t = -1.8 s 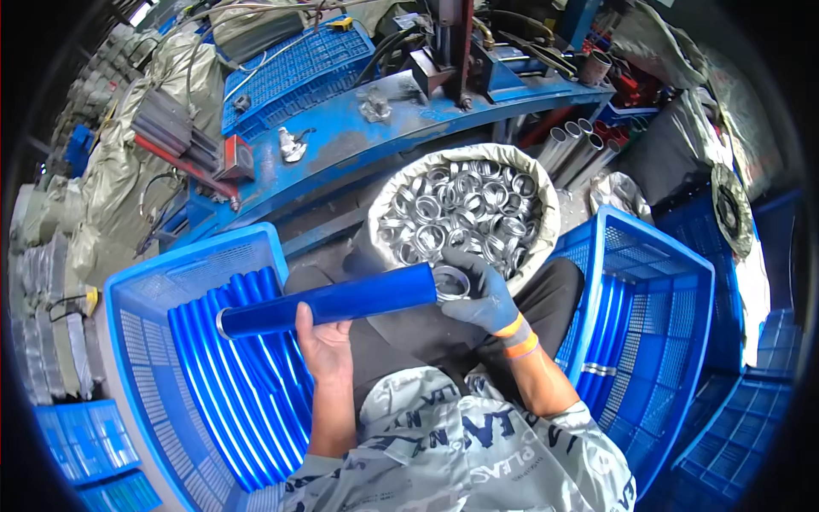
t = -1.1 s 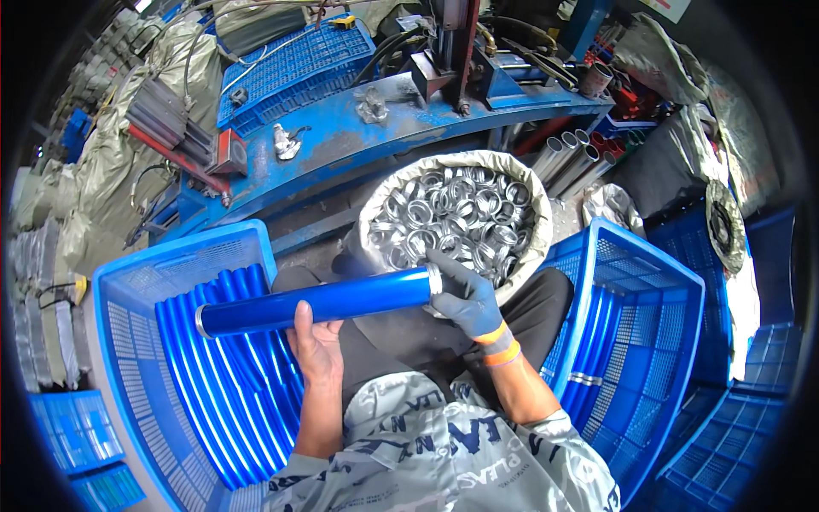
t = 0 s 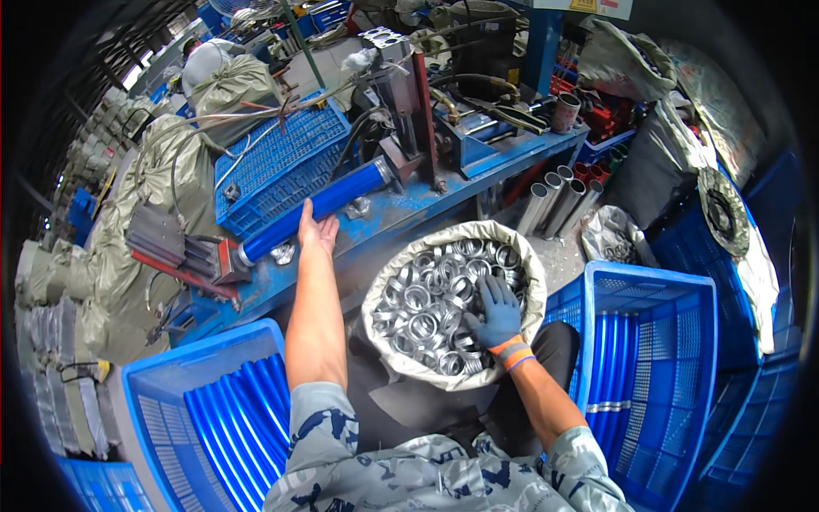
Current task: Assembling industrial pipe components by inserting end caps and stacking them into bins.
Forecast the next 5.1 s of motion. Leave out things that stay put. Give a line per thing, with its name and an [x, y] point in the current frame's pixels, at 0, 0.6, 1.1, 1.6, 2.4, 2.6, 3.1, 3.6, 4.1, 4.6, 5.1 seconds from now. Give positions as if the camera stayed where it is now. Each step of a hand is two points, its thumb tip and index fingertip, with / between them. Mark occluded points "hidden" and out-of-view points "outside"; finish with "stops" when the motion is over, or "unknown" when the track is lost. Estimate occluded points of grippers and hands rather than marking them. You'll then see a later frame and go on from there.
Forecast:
blue metal tube: hidden hidden [284, 423] [224, 382] [358, 402] [304, 394] [341, 414] [351, 402] [353, 390] [309, 379] [267, 440]
silver threaded ring: hidden hidden hidden [447, 342] [442, 355] [295, 309] [234, 427] [251, 433] [261, 423] [240, 423] [214, 488]
silver threaded ring: hidden hidden hidden hidden hidden hidden [474, 330] [453, 362] [443, 359] [378, 333] [320, 386]
left hand: [308, 198]/[322, 209] [243, 363]/[238, 365] [314, 443]/[293, 443] [258, 398]/[244, 391] [342, 427]/[338, 390] [335, 428]/[309, 397] [321, 417]/[324, 398] [333, 407]/[337, 389] [332, 397]/[341, 378] [277, 400]/[297, 376] [252, 457]/[258, 439]
right hand: [471, 317]/[484, 280] [463, 309]/[474, 278] [485, 316]/[493, 313] [475, 332]/[437, 315] [447, 378]/[440, 326] [494, 322]/[495, 292] [489, 322]/[483, 331] [459, 375]/[454, 344] [431, 375]/[444, 319] [396, 271]/[396, 241] [340, 183]/[337, 177]

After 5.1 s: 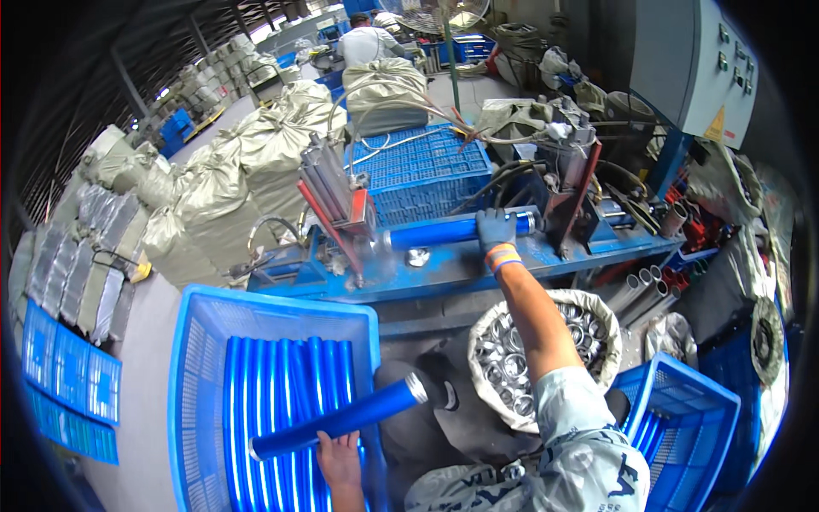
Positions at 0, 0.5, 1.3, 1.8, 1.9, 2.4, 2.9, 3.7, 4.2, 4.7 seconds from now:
blue metal tube: [458, 229] [680, 301] [700, 404] [658, 455] [656, 453] [640, 444] [640, 444] hidden hidden hidden
blue metal tube: [340, 421] [467, 285] [460, 233] [435, 222] [441, 227] stops
blue metal tube: hidden hidden hidden hidden hidden hidden hidden hidden [357, 488] [401, 407]
silver threaded ring: [253, 448] [369, 279] [385, 242] hidden hidden hidden hidden hidden hidden hidden
silver threaded ring: [416, 388] [559, 282] [526, 223] hidden hidden hidden hidden hidden hidden hidden
left hand: [315, 432]/[327, 417] [461, 284]/[460, 279] [449, 224]/[456, 229] [429, 214]/[436, 233] [437, 239]/[433, 252] [355, 380]/[347, 381] [337, 421]/[316, 423] [374, 438]/[371, 433] [376, 499]/[358, 489] [420, 431]/[403, 399]
right hand: [485, 222]/[483, 216] [627, 355]/[642, 337] [670, 435]/[684, 425] [625, 489]/[646, 487] [618, 489]/[638, 487] [596, 458]/[609, 458] [635, 487]/[646, 471] [535, 397]/[542, 384] [524, 400]/[535, 387] [559, 387]/[551, 378]

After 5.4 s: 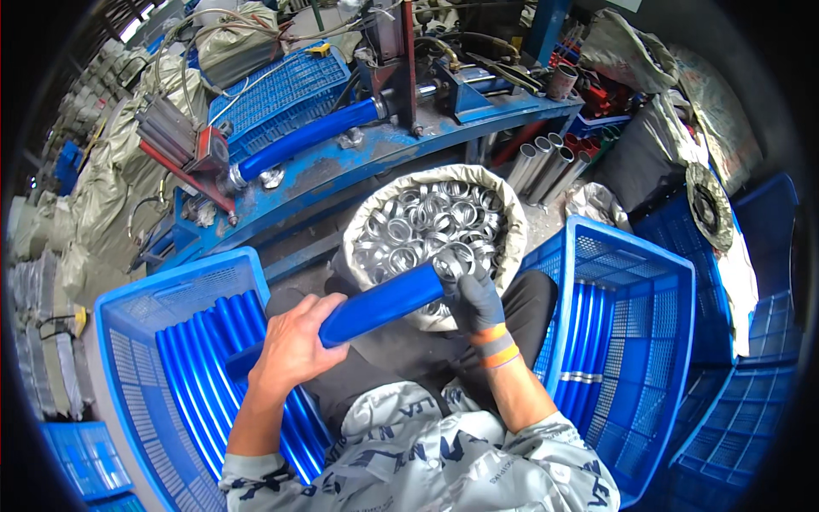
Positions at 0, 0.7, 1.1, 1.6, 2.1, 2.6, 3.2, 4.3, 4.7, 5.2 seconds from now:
blue metal tube: [307, 136] [307, 136] [307, 136] [307, 136] [307, 136] [307, 136] [302, 140] [651, 307] [606, 341] [568, 326]
blue metal tube: [348, 319] [344, 331] [334, 337] [300, 329] [316, 320] [310, 318] [251, 312] [304, 139] stops
silver threaded ring: [447, 270] [439, 285] [441, 287] [173, 312] [204, 338] [197, 338] [184, 372] [232, 180] hidden hidden
silver threaded ring: hidden hidden hidden [454, 283] [439, 298] [420, 290] [328, 254] [380, 108] hidden hidden
left hand: [345, 345]/[343, 300] [336, 362]/[342, 317] [336, 363]/[341, 322] [254, 329]/[269, 305] [271, 329]/[285, 308] [277, 326]/[285, 308] [226, 341]/[242, 320] [298, 132]/[302, 146] [270, 156]/[281, 156] [237, 297]/[236, 298]
right hand: [464, 276]/[451, 259] [447, 323]/[442, 260] [442, 327]/[434, 272] [479, 286]/[458, 265] [434, 327]/[443, 249] [416, 318]/[416, 264] [304, 140]/[309, 111] [629, 342]/[657, 325] [578, 376]/[595, 365] [562, 354]/[584, 346]

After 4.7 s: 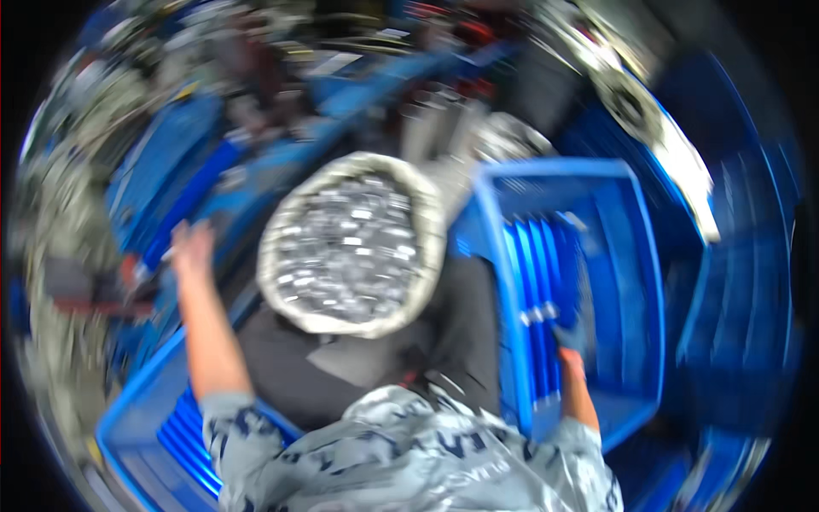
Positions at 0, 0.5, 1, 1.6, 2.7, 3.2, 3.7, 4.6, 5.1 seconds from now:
blue metal tube: [568, 279] [530, 273] hidden hidden hidden hidden hidden hidden hidden
blue metal tube: hidden hidden hidden [239, 442] [198, 383] [295, 393] [285, 389] [271, 397] [273, 383]
silver threaded ring: hidden hidden hidden hidden hidden [390, 294] [367, 303] [187, 454] [199, 454]
silver threaded ring: hidden hidden hidden hidden hidden hidden hidden [375, 288] [357, 309]
left hand: [181, 230]/[191, 224] [210, 381]/[209, 382] [273, 435]/[260, 441] [265, 444]/[256, 459] [234, 416]/[193, 407] [294, 429]/[271, 388] [287, 422]/[268, 382] [251, 413]/[253, 388] [255, 399]/[257, 377]
right hand: [553, 323]/[566, 306] [531, 303]/[549, 288] [542, 233]/[542, 223] [366, 286]/[353, 251] [388, 269]/[391, 264] [410, 304]/[379, 283] [378, 328]/[357, 281] [398, 281]/[370, 279] [370, 329]/[346, 278]

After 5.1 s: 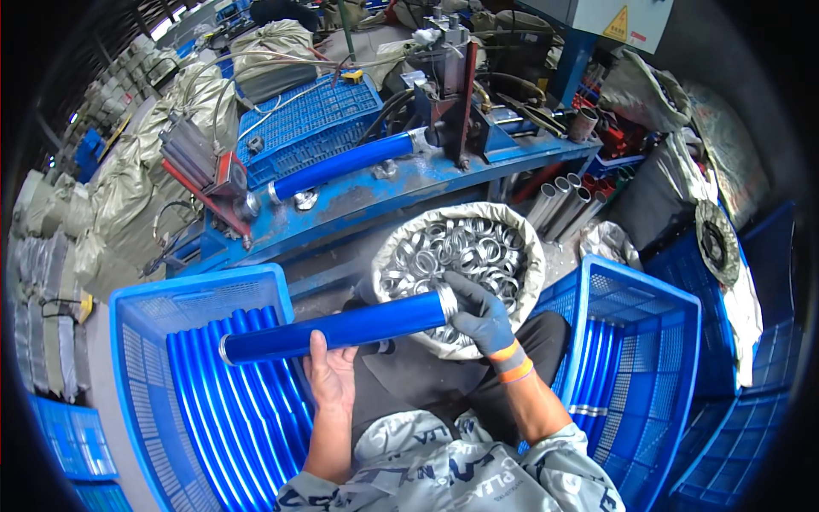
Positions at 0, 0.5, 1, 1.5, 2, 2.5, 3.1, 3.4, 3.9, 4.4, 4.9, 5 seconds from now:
blue metal tube: [343, 164] [343, 164] [325, 171] [394, 154] [604, 360] hidden hidden hidden hidden hidden hidden hidden
blue metal tube: [338, 330] [308, 318] [257, 314] [290, 298] [404, 290] [412, 298] [338, 332] [346, 338] [347, 333] [347, 318] [342, 174] [334, 159]
silver threaded ring: [225, 349] [214, 346] [184, 370] [209, 338] [326, 275] [316, 292] [233, 352] [230, 345] [228, 343] [240, 335] [246, 202] [250, 189]
silver threaded ring: [447, 303] [391, 280] [323, 260] [349, 265] [453, 297] [475, 296] [429, 308] [454, 327] [458, 317] [444, 301] [428, 151] [413, 136]
left hand: [314, 333]/[324, 318] [285, 321]/[300, 308] [232, 326]/[251, 306] [248, 315]/[268, 297] [374, 282]/[392, 274] [369, 296]/[387, 285] [304, 335]/[317, 312] [315, 342]/[332, 323] [317, 340]/[328, 319] [321, 324]/[332, 304] [335, 172]/[340, 170] [336, 153]/[340, 157]
right hand: [451, 323]/[448, 276] [404, 292]/[395, 258] [344, 163]/[340, 132] [429, 220]/[446, 170] [600, 389]/[621, 381] [593, 340]/[589, 323] [489, 320]/[477, 271] [454, 363]/[451, 294] [451, 352]/[452, 290] [450, 334]/[448, 269] [460, 310]/[478, 278] [461, 307]/[476, 277]

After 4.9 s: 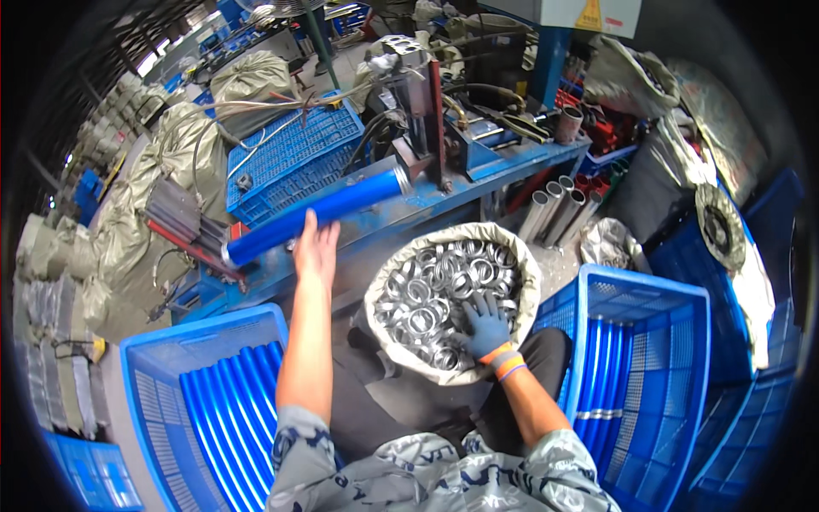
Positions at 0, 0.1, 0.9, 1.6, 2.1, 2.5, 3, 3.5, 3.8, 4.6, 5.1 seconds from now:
blue metal tube: [316, 215] [309, 197] [321, 196] stops
blue metal tube: hidden hidden hidden [285, 419] [248, 404] [263, 347] [342, 387] [350, 385] [352, 384] [283, 364] [347, 378]
silver threaded ring: [227, 256] [231, 239] hidden hidden hidden hidden hidden hidden hidden hidden hidden
silver threaded ring: [402, 179] [386, 162] hidden hidden hidden hidden hidden hidden hidden hidden hidden
silver threaded ring: hidden hidden hidden hidden hidden [492, 313] [438, 348] [447, 345] [451, 348] [192, 295] [240, 403]
silver threaded ring: hidden hidden hidden hidden hidden hidden [470, 374] [477, 371] [478, 374] [466, 347] [453, 348]
left hand: [309, 216]/[315, 210] [309, 192]/[316, 193] [306, 303]/[289, 299] [308, 426]/[288, 428] [289, 429]/[279, 421] [254, 390]/[230, 368] [329, 410]/[331, 370] [338, 406]/[342, 365] [340, 405]/[346, 364] [332, 397]/[318, 360] [309, 389]/[316, 366]
right hand: [453, 336]/[468, 301] [454, 333]/[467, 301] [467, 322]/[472, 304] [464, 344]/[473, 320] [483, 319]/[484, 314] [466, 315]/[457, 305] [446, 365]/[436, 336] [452, 368]/[443, 326] [455, 375]/[447, 326] [474, 334]/[457, 332] [455, 361]/[447, 330]

